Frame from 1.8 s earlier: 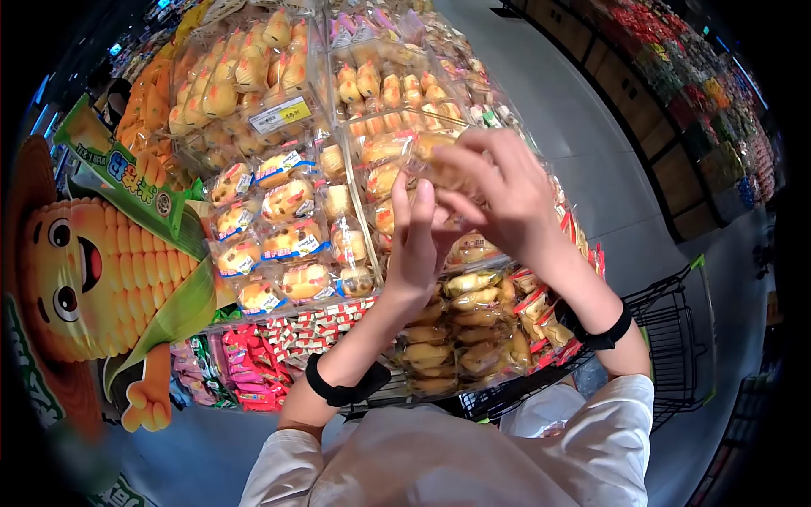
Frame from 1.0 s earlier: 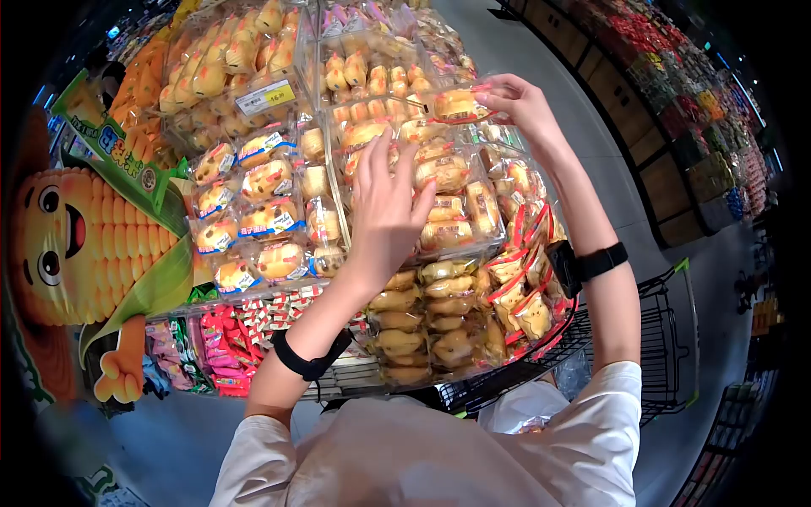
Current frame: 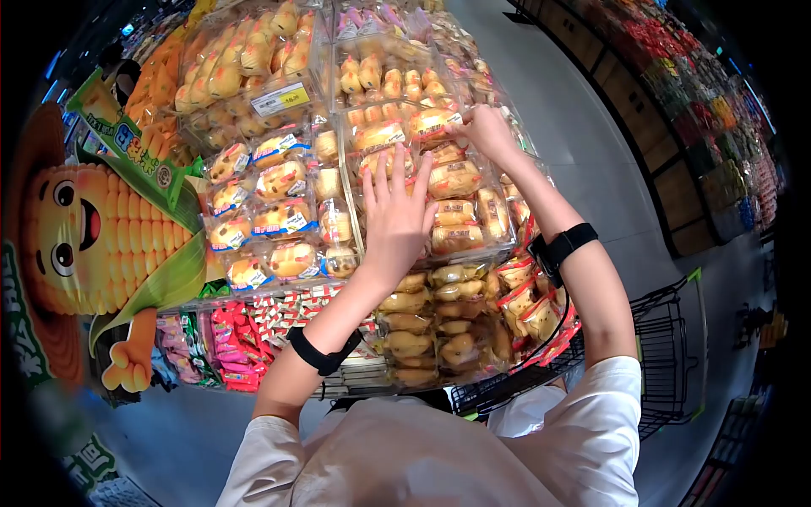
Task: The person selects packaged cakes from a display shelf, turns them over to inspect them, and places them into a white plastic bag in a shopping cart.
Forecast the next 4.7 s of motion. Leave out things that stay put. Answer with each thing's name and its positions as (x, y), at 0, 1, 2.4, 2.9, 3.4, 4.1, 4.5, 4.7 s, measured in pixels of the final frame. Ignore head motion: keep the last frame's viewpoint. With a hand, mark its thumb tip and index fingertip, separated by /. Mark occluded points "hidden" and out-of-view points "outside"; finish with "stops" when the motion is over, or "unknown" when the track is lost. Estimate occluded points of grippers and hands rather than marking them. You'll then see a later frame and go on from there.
packaged golden cake: hidden hidden hidden hidden hidden (543, 446) (531, 459) (522, 465)
left hand: (433, 205)/(424, 154) (428, 203)/(405, 155) (441, 413)/(433, 365) (478, 480)/(495, 467) (507, 465)/(512, 456) (547, 444)/(544, 434) (525, 451)/(537, 450) (516, 457)/(529, 452)
right hand: (446, 132)/(470, 131) (463, 145)/(475, 115) (564, 364)/(538, 306) (525, 493)/(520, 485) (527, 443)/(536, 443) (543, 462)/(547, 457) (530, 453)/(541, 445) (518, 455)/(532, 447)

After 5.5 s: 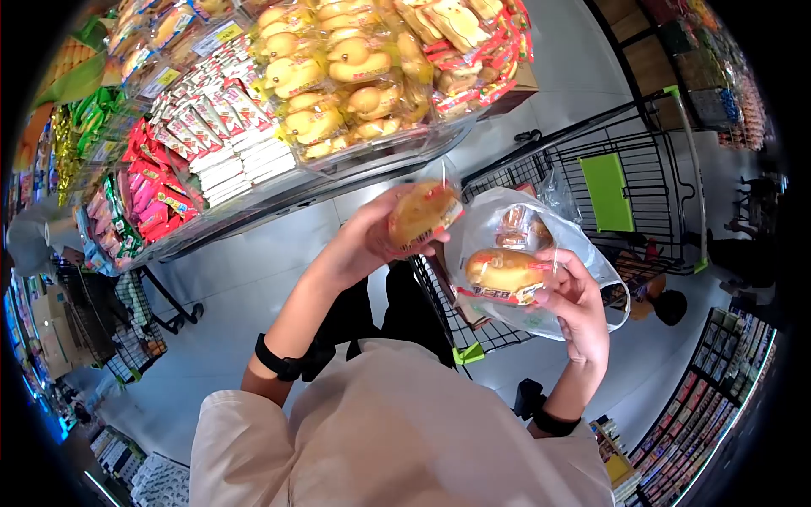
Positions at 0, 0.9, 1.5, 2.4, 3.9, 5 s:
packaged golden cake: (422, 213) (167, 60) outside outside outside outside
packaged golden cake: (506, 275) outside outside outside stops
left hand: (394, 189)/(432, 187) (141, 80)/(163, 53) (180, 3)/outside outside outside (306, 51)/(312, 23)
right hand: (534, 297)/(538, 255) outside outside outside outside (311, 9)/(326, 6)

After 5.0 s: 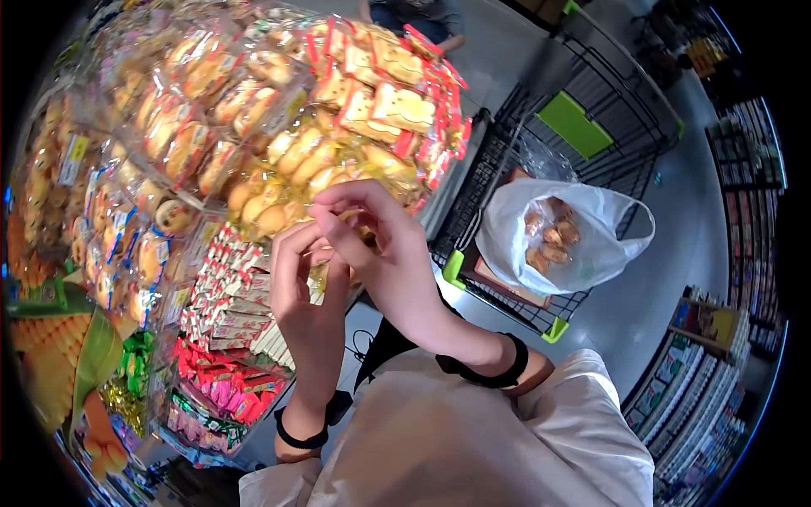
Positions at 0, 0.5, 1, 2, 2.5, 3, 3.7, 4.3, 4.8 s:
packaged golden cake: hidden hidden (553, 241) (588, 239) (458, 256) (263, 204) (288, 138) (227, 85) (226, 88)
packaged golden cake: hidden hidden (527, 220) (553, 223) (398, 282) (241, 343) (246, 220) (211, 186) (212, 185)
left hand: (346, 252)/(330, 224) (553, 261)/(551, 251) (531, 205)/(526, 203) (548, 203)/(560, 221) (382, 275)/(395, 240) (196, 350)/(231, 267) (220, 207)/(259, 174) (174, 166)/(191, 144) (170, 171)/(200, 148)
right hand: (329, 220)/(332, 204) (566, 248)/(569, 245) (546, 254)/(553, 243) (608, 227)/(585, 226) (473, 285)/(459, 236) (264, 253)/(264, 173) (285, 132)/(251, 103) (230, 81)/(241, 49) (232, 71)/(250, 44)

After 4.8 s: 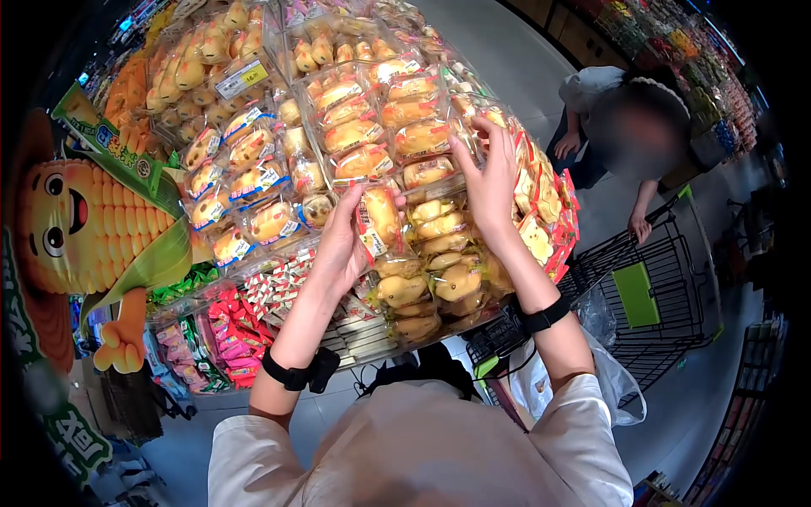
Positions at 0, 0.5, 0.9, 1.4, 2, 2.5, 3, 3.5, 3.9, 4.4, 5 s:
packaged golden cake: (380, 219) (412, 274) (441, 330) (445, 261) (406, 85) (327, 67) (326, 77) (325, 78) (329, 80) (322, 82) (322, 82)
black shopping cart with green trim: (615, 317) (615, 317) (606, 339) (640, 291) stops
left hand: (353, 184)/(383, 180) (391, 249)/(407, 237) (440, 313)/(443, 297) (423, 273)/(413, 242) (388, 194)/(376, 167) (388, 198)/(376, 177) (407, 193)/(397, 177) (396, 192)/(383, 173) (393, 189)/(378, 168) (401, 226)/(395, 211) (505, 408)/(512, 400)
right hand: (448, 145)/(469, 130) (432, 300)/(439, 275) (518, 364)/(517, 366) (448, 286)/(478, 245) (424, 92)/(442, 73) (336, 62)/(355, 52) (336, 75)/(358, 64) (340, 72)/(354, 62) (343, 70)/(355, 56) (306, 56)/(328, 44) (541, 397)/(542, 389)

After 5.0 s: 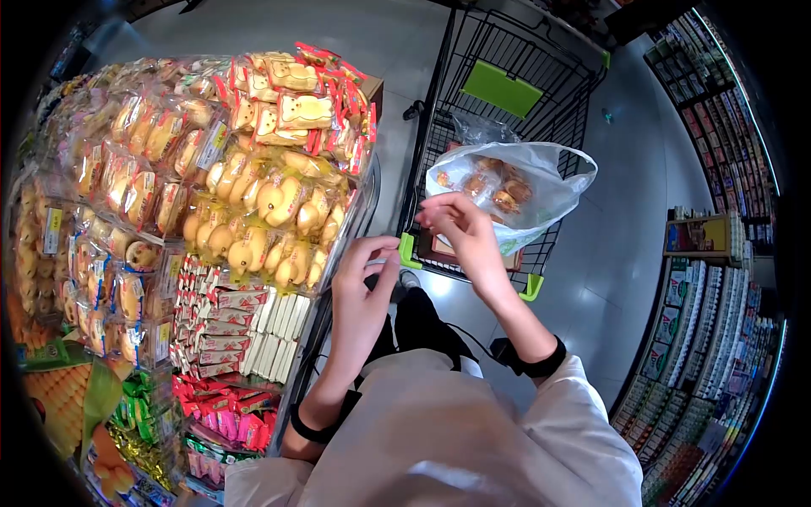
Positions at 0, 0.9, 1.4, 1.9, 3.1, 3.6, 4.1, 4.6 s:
packaged golden cake: hidden (508, 195) (498, 187) (353, 254) (83, 171) (83, 179) (83, 179) (78, 182)
packaged golden cake: hidden (451, 203) (468, 202) (332, 291) (138, 272) (130, 250) (141, 246) (133, 237)
left hand: (394, 255)/(394, 242) (478, 195)/(473, 186) (469, 194)/(467, 182) (312, 297)/(319, 260) (103, 292)/(123, 257) (110, 264)/(117, 244) (121, 254)/(124, 238) (124, 239)/(123, 225)
right hand: (429, 214)/(424, 208) (516, 191)/(516, 185) (507, 193)/(502, 173) (378, 283)/(361, 231) (92, 164)/(70, 158) (98, 159)/(76, 163) (94, 148)/(77, 162) (75, 163)/(68, 158)

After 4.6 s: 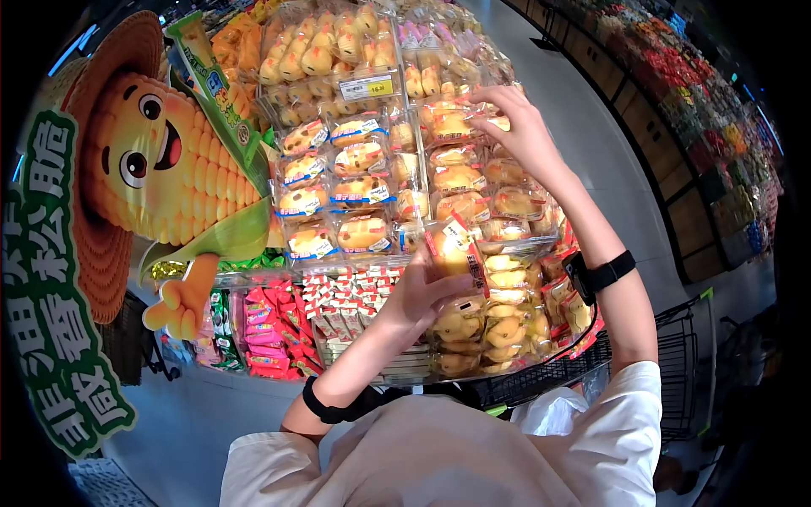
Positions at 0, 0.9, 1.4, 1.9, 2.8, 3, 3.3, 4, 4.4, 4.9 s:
packaged golden cake: (455, 256) (462, 193) (484, 239) (480, 143) (458, 148) stops
left hand: (469, 273)/(461, 239) (436, 197)/(425, 178) (476, 230)/(473, 213) (454, 142)/(440, 122) (426, 150)/(418, 145) (423, 152)/(416, 145) (423, 166)/(419, 150) (431, 176)/(431, 166) (439, 180)/(433, 166) (437, 157)/(432, 144)
right hand: (476, 123)/(474, 105) (505, 180)/(498, 160) (500, 209)/(490, 183) (507, 156)/(511, 125) (483, 150)/(494, 135) (487, 151)/(497, 139) (499, 150)/(513, 142) (481, 151)/(499, 144) (469, 143)/(499, 122) (481, 133)/(500, 120)

